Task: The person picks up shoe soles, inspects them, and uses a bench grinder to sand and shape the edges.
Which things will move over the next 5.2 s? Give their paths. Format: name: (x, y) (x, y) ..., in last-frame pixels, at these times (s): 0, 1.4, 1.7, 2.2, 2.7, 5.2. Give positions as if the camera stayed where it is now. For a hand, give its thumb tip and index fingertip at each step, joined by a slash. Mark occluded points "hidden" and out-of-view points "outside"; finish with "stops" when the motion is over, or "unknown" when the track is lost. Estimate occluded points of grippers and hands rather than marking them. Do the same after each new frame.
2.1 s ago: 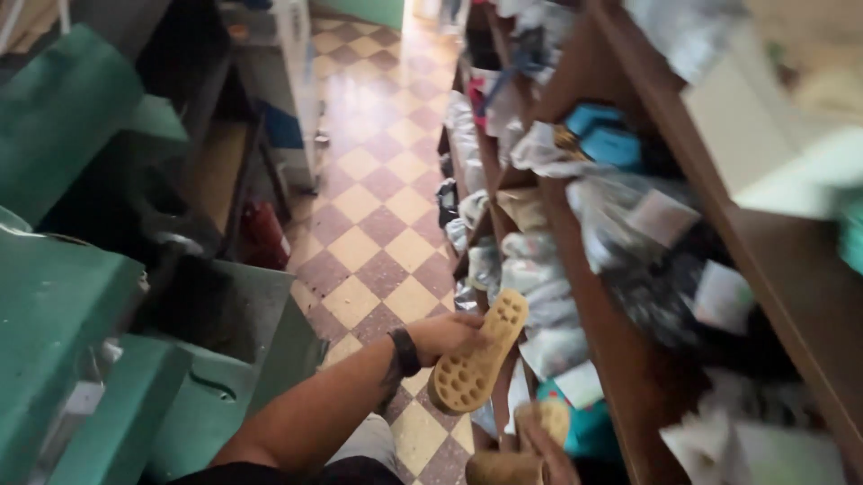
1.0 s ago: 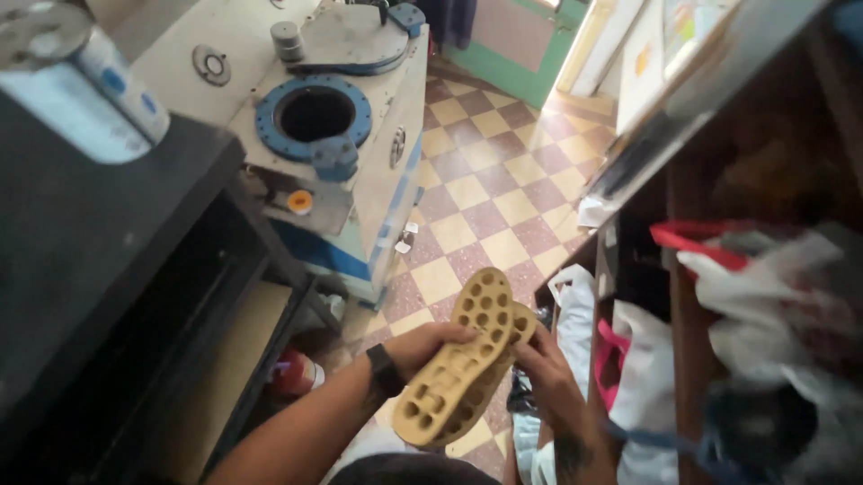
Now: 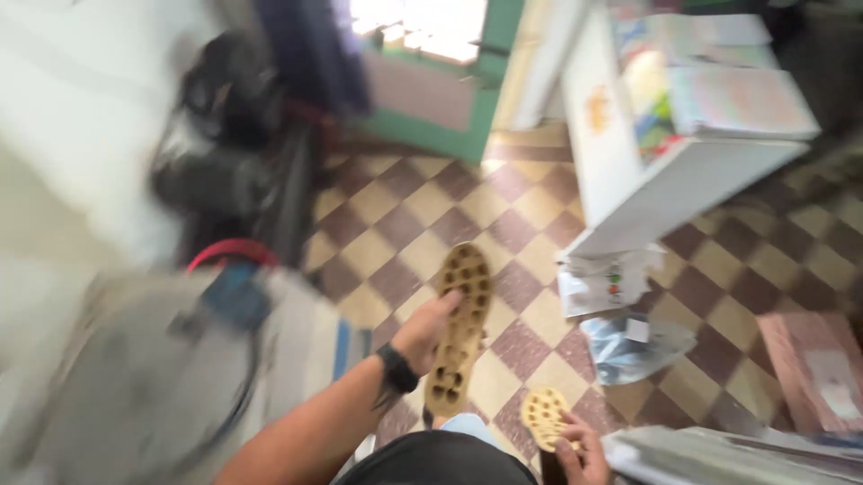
tan honeycomb shoe sole: (547, 424) (822, 369) outside outside outside hidden
tan honeycomb shoe sole: (458, 327) (853, 198) outside outside outside outside
left hand: (457, 292)/(479, 309) (854, 200)/(856, 207) outside outside outside outside
right hand: (558, 440)/(562, 437) (799, 386)/(810, 392) outside outside outside unknown

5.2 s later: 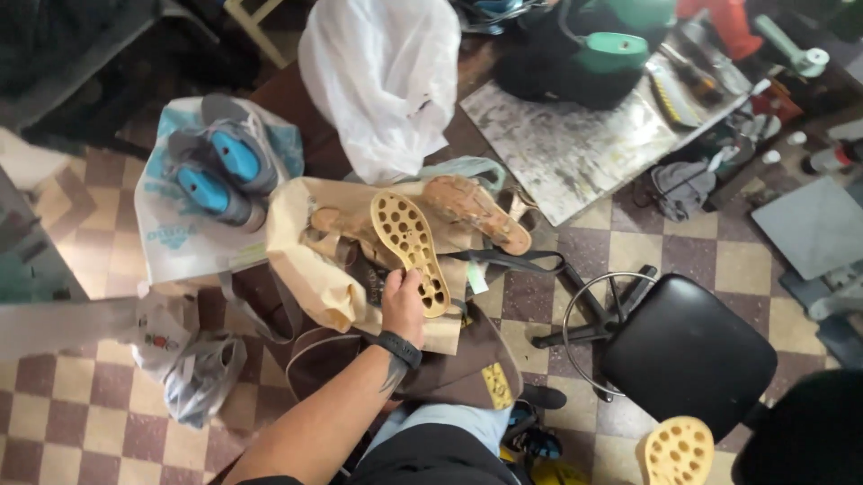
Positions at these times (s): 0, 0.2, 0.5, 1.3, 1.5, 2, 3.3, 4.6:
tan honeycomb shoe sole: hidden (648, 383) (534, 264) (440, 185) (358, 190) (388, 203) (388, 192) (388, 192)
tan honeycomb shoe sole: (410, 251) (420, 266) (428, 250) (360, 220) stops
tan strappy sandal without outsole: (477, 213) (477, 213) (477, 213) (477, 213) (477, 213) (477, 213) (492, 183) (480, 182)
tan strappy sandal without outsole: (348, 236) (348, 236) (348, 236) (371, 243) (368, 247) (340, 255) (347, 265) (347, 265)
left hand: (415, 272)/(412, 272) (423, 288)/(423, 295) (439, 275)/(447, 283) (398, 263)/(365, 272) (393, 266)/(360, 261) (374, 295)/(336, 275) (500, 210)/(481, 196) (497, 227)/(461, 210)

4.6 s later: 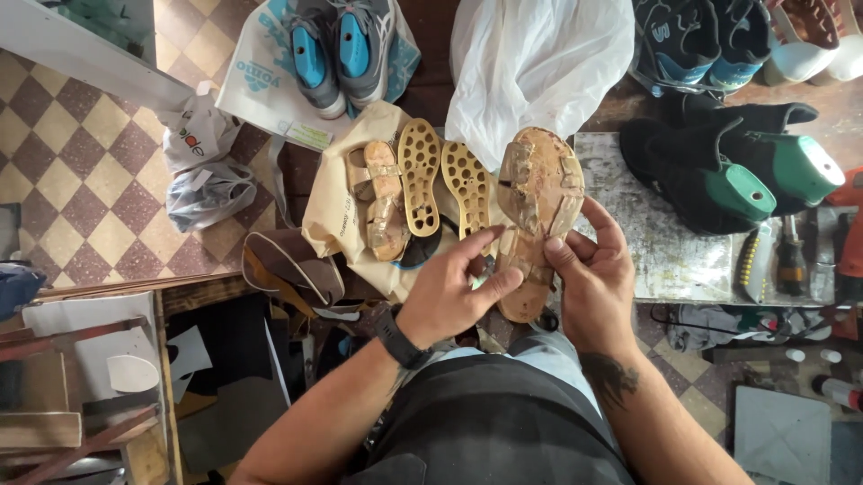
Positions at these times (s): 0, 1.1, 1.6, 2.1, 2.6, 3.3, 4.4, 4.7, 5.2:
tan strappy sandal without outsole: (535, 222) (519, 245) (519, 245) (508, 254) (502, 262) (436, 258) (355, 255) (318, 277) (560, 238)
tan strappy sandal without outsole: (383, 199) (383, 199) (383, 199) (383, 199) (383, 199) (383, 199) (383, 199) (383, 199) (371, 182)
left hand: (521, 273)/(503, 234) (514, 219)/(469, 185) (525, 236)/(462, 182) (497, 205)/(479, 161) (495, 198)/(491, 214) (406, 277)/(395, 259) (281, 215)/(285, 223) (263, 233)/(264, 241) (386, 208)/(378, 195)
right hand: (554, 241)/(585, 199) (540, 262)/(574, 215) (540, 263)/(574, 216) (534, 276)/(564, 225) (526, 291)/(551, 239) (474, 273)/(478, 231) (511, 201)/(470, 214) (460, 253)/(449, 254) (613, 281)/(604, 271)

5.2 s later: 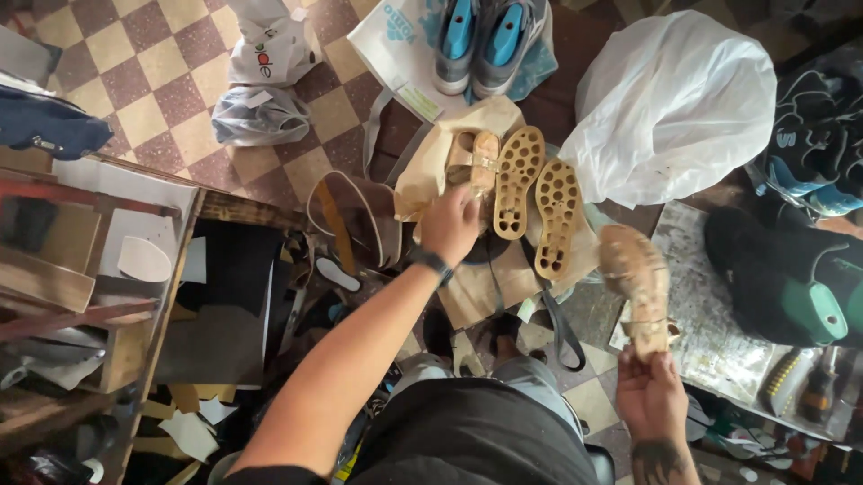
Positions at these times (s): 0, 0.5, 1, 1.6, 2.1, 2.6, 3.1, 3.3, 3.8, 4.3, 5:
tan strappy sandal without outsole: (639, 290) (645, 263) stops
tan strappy sandal without outsole: (475, 168) (507, 188) (549, 279) (540, 300) (525, 302) (506, 307) (507, 304) (505, 308) (523, 275) (552, 255) (551, 261)
left hand: (476, 198)/(470, 183) (501, 186)/(497, 199) (551, 274)/(543, 280) (531, 295)/(528, 297) (515, 299)/(507, 299) (512, 299)/(507, 299) (507, 297)/(495, 293) (504, 300)/(495, 298) (508, 197)/(516, 159) (482, 205)/(497, 188) (516, 238)/(513, 187)
right hand: (658, 347)/(649, 334) (666, 313)/(674, 301) (614, 224)/(588, 213) (644, 225)/(600, 253) (625, 264)/(585, 279) (590, 268)/(574, 299) (561, 288)/(551, 311) (586, 273)/(549, 305) (615, 305)/(582, 312) (618, 293)/(585, 281) (621, 317)/(630, 290)

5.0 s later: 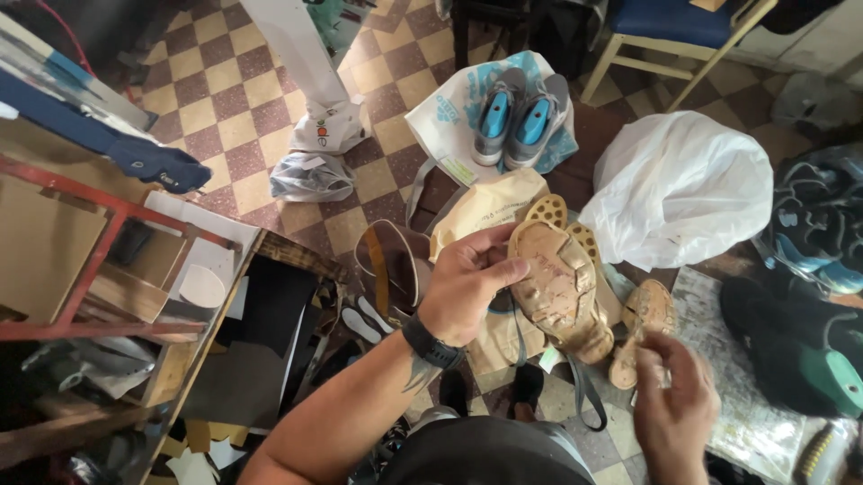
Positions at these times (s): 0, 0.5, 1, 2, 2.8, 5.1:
tan strappy sandal without outsole: (560, 290) (565, 294) (555, 307) (536, 315) (354, 361) outside
left hand: (529, 266)/(528, 227) (531, 250)/(519, 274) (542, 259)/(510, 284) (513, 267)/(509, 284) (332, 376)/(356, 333) outside
right hand: (625, 349)/(633, 328) (537, 332)/(614, 270) (545, 349)/(601, 278) (518, 351)/(571, 289) (601, 352)/(675, 340) unknown

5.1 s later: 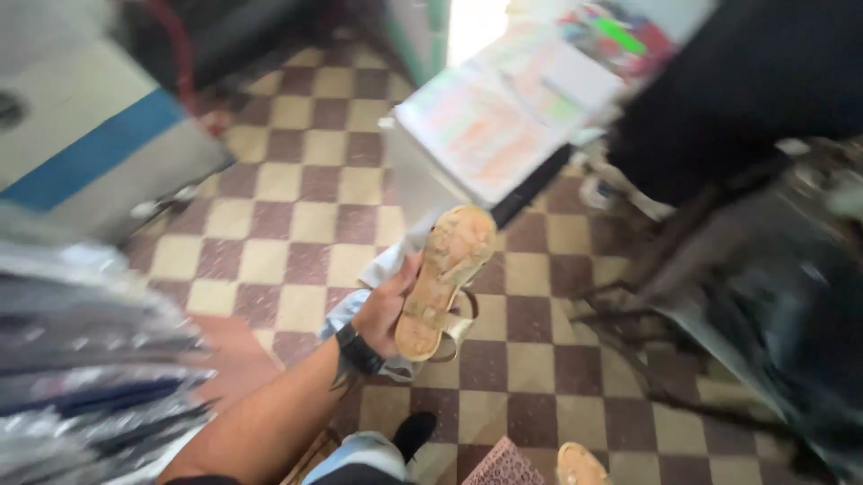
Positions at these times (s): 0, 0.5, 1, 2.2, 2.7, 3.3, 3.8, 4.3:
tan strappy sandal without outsole: hidden (505, 301) hidden outside outside outside outside hidden
tan strappy sandal without outsole: (444, 280) (158, 170) (61, 66) outside outside outside outside outside
left hand: (411, 257)/(450, 254) (118, 197)/(165, 162) (34, 73)/outside outside outside outside outside outside

